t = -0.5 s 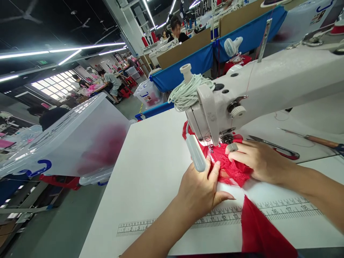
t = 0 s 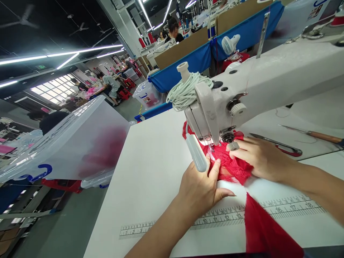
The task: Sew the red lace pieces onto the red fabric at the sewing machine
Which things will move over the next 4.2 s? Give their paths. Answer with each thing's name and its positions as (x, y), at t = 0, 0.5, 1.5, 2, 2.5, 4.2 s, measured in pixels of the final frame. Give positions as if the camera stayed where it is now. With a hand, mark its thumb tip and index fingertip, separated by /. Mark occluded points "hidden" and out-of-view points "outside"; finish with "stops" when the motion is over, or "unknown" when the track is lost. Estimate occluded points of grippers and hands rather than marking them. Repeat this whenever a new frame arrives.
red lace and mesh garment piece: (230, 163) (229, 162) (221, 155) (226, 160) (223, 153) (226, 164)
left hand: (237, 193)/(218, 161) (226, 176)/(220, 167) unknown
right hand: (245, 155)/(237, 162) (248, 159)/(234, 158) (234, 158)/(236, 162) (234, 157)/(230, 155) (250, 142)/(241, 145) (236, 157)/(230, 165)

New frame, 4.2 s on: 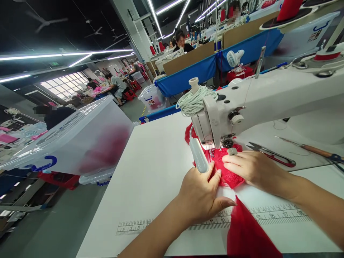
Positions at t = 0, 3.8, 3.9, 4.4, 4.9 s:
red lace and mesh garment piece: (224, 168) (222, 162) (223, 162) (219, 154) (220, 157)
left hand: (240, 208)/(220, 173) (219, 178)/(214, 170) (211, 172)/(212, 177) (212, 166)/(221, 163) (215, 169)/(218, 172)

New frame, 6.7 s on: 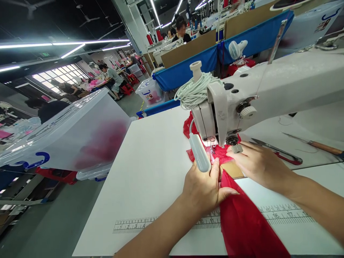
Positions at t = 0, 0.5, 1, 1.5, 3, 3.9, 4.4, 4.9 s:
red lace and mesh garment piece: (219, 153) (217, 151) (217, 151) (215, 151) (213, 150) (170, 163) (159, 177) (169, 179)
red lace and mesh garment piece: (247, 222) (247, 222) (247, 222) (247, 222) (247, 222) (238, 245) (235, 241) (242, 244)
left hand: (243, 197)/(217, 160) (255, 217)/(224, 166) (252, 209)/(222, 164) (251, 211)/(221, 162) (216, 178)/(218, 168) (177, 168)/(173, 170) (192, 150)/(191, 155) (199, 165)/(197, 165)
right hand: (239, 154)/(236, 164) (240, 165)/(225, 168) (239, 162)/(225, 165) (240, 162)/(223, 162) (239, 159)/(224, 161) (228, 187)/(212, 192) (209, 211)/(203, 204) (211, 210)/(220, 221)

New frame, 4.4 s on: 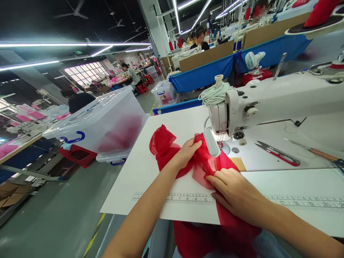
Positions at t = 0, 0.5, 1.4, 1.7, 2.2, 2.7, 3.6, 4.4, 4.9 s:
red lace and mesh garment piece: (180, 153) (186, 154) (185, 157) (190, 156) (189, 157) (186, 158) (172, 132) (176, 127) (176, 127)
red lace and mesh garment piece: (232, 204) (238, 205) (239, 206) (237, 201) (237, 201) (236, 202) (241, 185) (244, 194) (239, 190)
left hand: (203, 141)/(202, 146) (209, 152)/(207, 153) (215, 153)/(216, 155) (208, 148)/(209, 146) (204, 142)/(203, 144) (202, 145)/(202, 143) (178, 130)/(180, 123) (217, 183)/(227, 182) (246, 173)/(251, 192)
right hand: (213, 189)/(209, 184) (215, 187)/(221, 197) (220, 158)/(222, 160) (230, 154)/(229, 152) (230, 154)/(229, 150) (230, 155)/(230, 149) (231, 150)/(231, 149) (259, 183)/(253, 184) (243, 187)/(232, 180)

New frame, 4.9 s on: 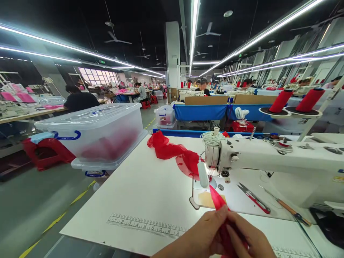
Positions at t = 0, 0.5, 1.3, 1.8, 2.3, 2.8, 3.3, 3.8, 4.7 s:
red lace and mesh garment piece: (223, 219) (228, 220) (225, 222) (226, 238) (229, 241) (230, 237) (229, 241) (229, 241) (225, 227)
left hand: (229, 207)/(231, 228) (220, 211)/(220, 206) (202, 210)/(208, 209) (225, 205)/(219, 211) (222, 205)/(216, 209) (214, 209)/(209, 204) (219, 215)/(210, 208) (212, 213)/(212, 205) (215, 206)/(211, 192)

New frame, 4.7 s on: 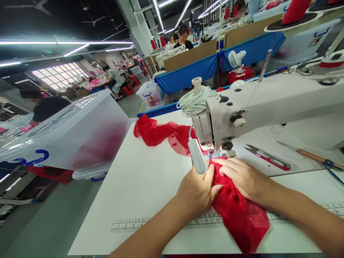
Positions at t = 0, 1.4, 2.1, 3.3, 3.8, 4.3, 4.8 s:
red lace and mesh garment piece: (236, 204) (234, 200) (234, 202) (232, 197) (235, 196) (235, 196) (235, 193)
left hand: (221, 184)/(214, 167) (220, 182)/(213, 163) (224, 197)/(208, 185) (226, 198)/(214, 167) (224, 194)/(212, 176) (233, 211)/(217, 171) (230, 200)/(215, 167)
right hand: (229, 175)/(216, 176) (226, 169)/(218, 171) (232, 178)/(218, 175) (235, 172)/(222, 174) (231, 174)/(221, 178) (232, 173)/(221, 176) (233, 167)/(221, 172)

